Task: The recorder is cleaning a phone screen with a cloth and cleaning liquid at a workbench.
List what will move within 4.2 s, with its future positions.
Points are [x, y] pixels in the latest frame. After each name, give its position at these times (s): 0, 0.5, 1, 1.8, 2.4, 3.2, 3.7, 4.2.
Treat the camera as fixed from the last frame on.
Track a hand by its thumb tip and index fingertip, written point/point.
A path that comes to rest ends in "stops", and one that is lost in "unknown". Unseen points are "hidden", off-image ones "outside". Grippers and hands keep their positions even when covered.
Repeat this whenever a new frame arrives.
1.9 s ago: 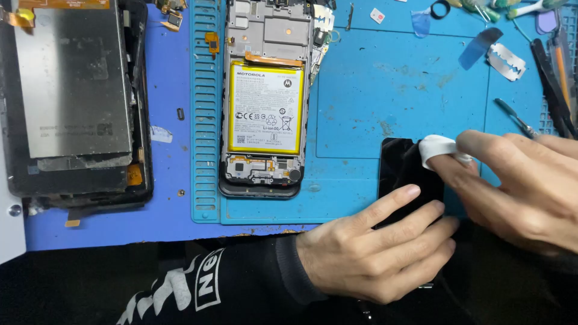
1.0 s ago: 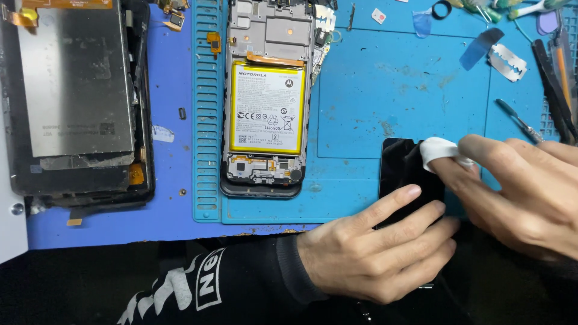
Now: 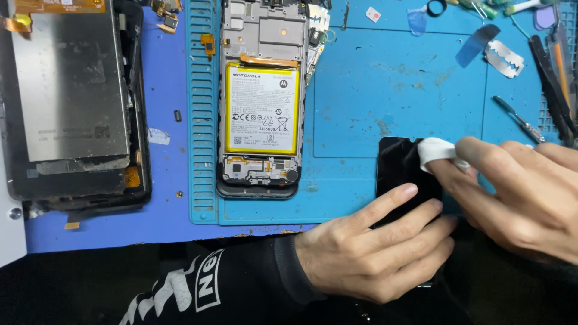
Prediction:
white cleaning cloth: [436, 149] [423, 146] [425, 147] [431, 144] [443, 146] [446, 178] [454, 167] [453, 181]
black notched phone screen: [410, 206] [410, 205] [410, 205] [408, 206] [412, 205] [413, 206] [414, 207] [415, 217]
left hand: [428, 261]/[443, 236] [428, 261]/[445, 238] [430, 259]/[443, 237] [428, 260]/[446, 239] [434, 261]/[452, 239] [436, 261]/[457, 240] [423, 261]/[449, 251] [438, 270]/[453, 255]
right hand: [471, 178]/[432, 151] [461, 176]/[421, 150] [460, 183]/[424, 154] [462, 166]/[428, 140] [458, 190]/[443, 150] [465, 232]/[447, 184] [468, 197]/[459, 177] [463, 220]/[453, 184]

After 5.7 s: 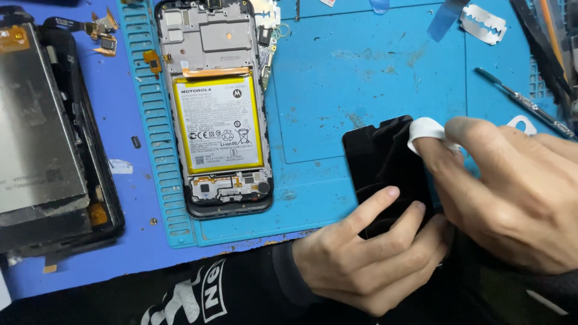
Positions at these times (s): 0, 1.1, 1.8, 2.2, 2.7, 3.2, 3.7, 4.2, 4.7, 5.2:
white cleaning cloth: [425, 129] [415, 126] [414, 122] [427, 147] [419, 119] [428, 128] [429, 134] [430, 138] [421, 129] [419, 121]
black notched phone screen: [397, 194] [393, 197] [388, 185] [396, 192] [396, 193] [398, 193] [397, 192] [395, 194] [390, 192] [391, 190]
left hand: [417, 261]/[438, 230] [410, 249]/[450, 250] [411, 251]/[429, 235] [421, 261]/[437, 242] [413, 260]/[437, 239] [413, 262]/[435, 239] [413, 262]/[436, 240] [413, 265]/[441, 243] [412, 263]/[439, 243] [419, 260]/[442, 241]
right hand: [450, 172]/[425, 134] [434, 173]/[424, 126] [429, 155]/[417, 126] [444, 187]/[425, 148] [436, 147]/[421, 119] [443, 158]/[425, 132] [445, 173]/[424, 134] [452, 180]/[424, 142] [437, 165]/[415, 131] [433, 152]/[417, 122]

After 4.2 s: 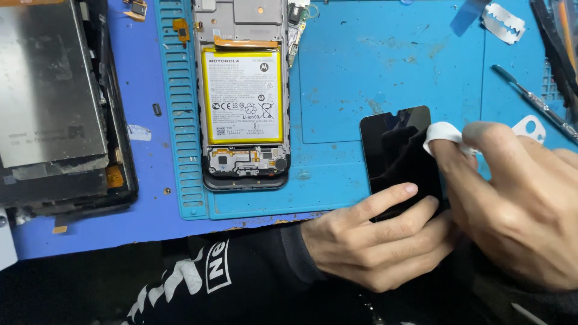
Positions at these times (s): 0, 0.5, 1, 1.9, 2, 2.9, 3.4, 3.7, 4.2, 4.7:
white cleaning cloth: [443, 133] [437, 123] [436, 115] [435, 130] [437, 124] [436, 114] [438, 124] [437, 120] [441, 132] [440, 128]
right hand: [461, 174]/[437, 136] [449, 158]/[432, 124] [446, 145]/[434, 115] [453, 164]/[432, 131] [462, 160]/[434, 125] [459, 142]/[438, 115] [458, 155]/[437, 131] [454, 153]/[432, 125] [461, 164]/[436, 139] [459, 161]/[438, 134]

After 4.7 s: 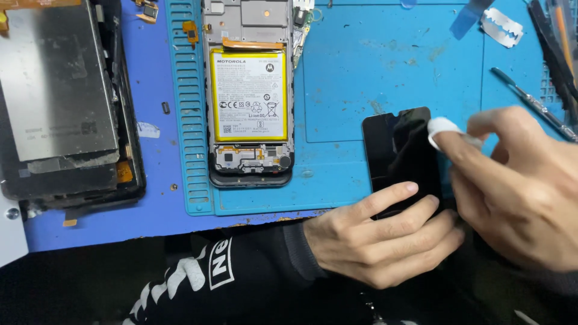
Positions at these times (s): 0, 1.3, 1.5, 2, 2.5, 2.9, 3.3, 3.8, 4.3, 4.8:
white cleaning cloth: [443, 126] [439, 122] [439, 114] [437, 111] [433, 110] [439, 114] [432, 108] [429, 110] [432, 109] [442, 133]
right hand: [461, 159]/[441, 132] [459, 157]/[439, 125] [450, 140]/[434, 118] [453, 143]/[434, 116] [451, 138]/[429, 117] [463, 139]/[438, 120] [454, 134]/[429, 112] [450, 139]/[427, 117] [455, 135]/[428, 111] [457, 163]/[438, 139]

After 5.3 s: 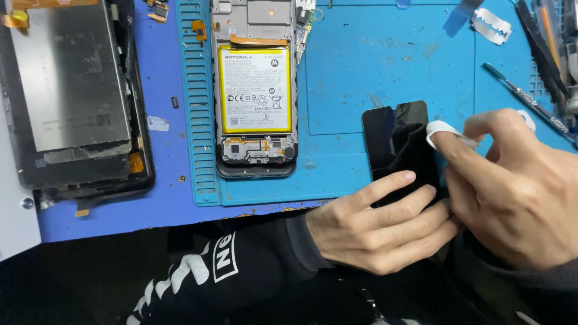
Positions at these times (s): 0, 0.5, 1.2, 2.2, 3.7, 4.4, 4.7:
white cleaning cloth: [441, 128] [445, 126] [506, 175] [465, 119] [459, 109] stops
black notched phone screen: [406, 172] [408, 175] [423, 170] [463, 161] [446, 164] stops
left hand: [431, 233]/[451, 218] [423, 237]/[450, 221] [434, 236]/[468, 222] [459, 199]/[477, 164] [436, 202]/[447, 178] [435, 200]/[453, 176] [446, 202]/[456, 175]
right hand: [457, 154]/[438, 133] [457, 156]/[444, 132] [509, 192]/[520, 181] [487, 168]/[461, 126] [488, 145]/[454, 118] [477, 145]/[447, 120] [476, 151]/[451, 117]

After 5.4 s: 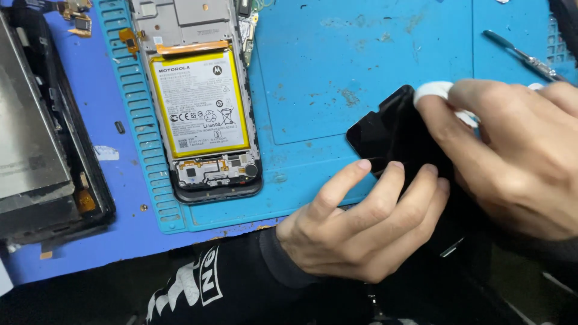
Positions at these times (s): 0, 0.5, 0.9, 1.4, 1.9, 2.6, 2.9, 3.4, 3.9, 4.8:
white cleaning cloth: [433, 89] [441, 110] [434, 96] [437, 98] [444, 88] [398, 95] [410, 82] [407, 94] [422, 109] [427, 103]
black notched phone screen: [415, 165] [419, 169] [415, 170] [412, 169] [414, 168] [396, 164] [404, 153] [399, 170] [400, 180] [399, 178]
left hand: [411, 212]/[430, 180] [410, 218]/[425, 186] [407, 219]/[419, 189] [403, 217]/[415, 187] [405, 223]/[411, 191] [393, 196]/[417, 185] [400, 189]/[424, 182] [389, 220]/[404, 187] [393, 231]/[398, 199] [380, 227]/[392, 196]
right hand: [455, 141]/[424, 95] [469, 155]/[433, 123] [463, 136]/[426, 105] [466, 127]/[429, 110] [473, 117]/[435, 97] [426, 144]/[400, 97] [432, 138]/[403, 90] [446, 131]/[403, 103] [453, 141]/[415, 119] [458, 123]/[416, 113]

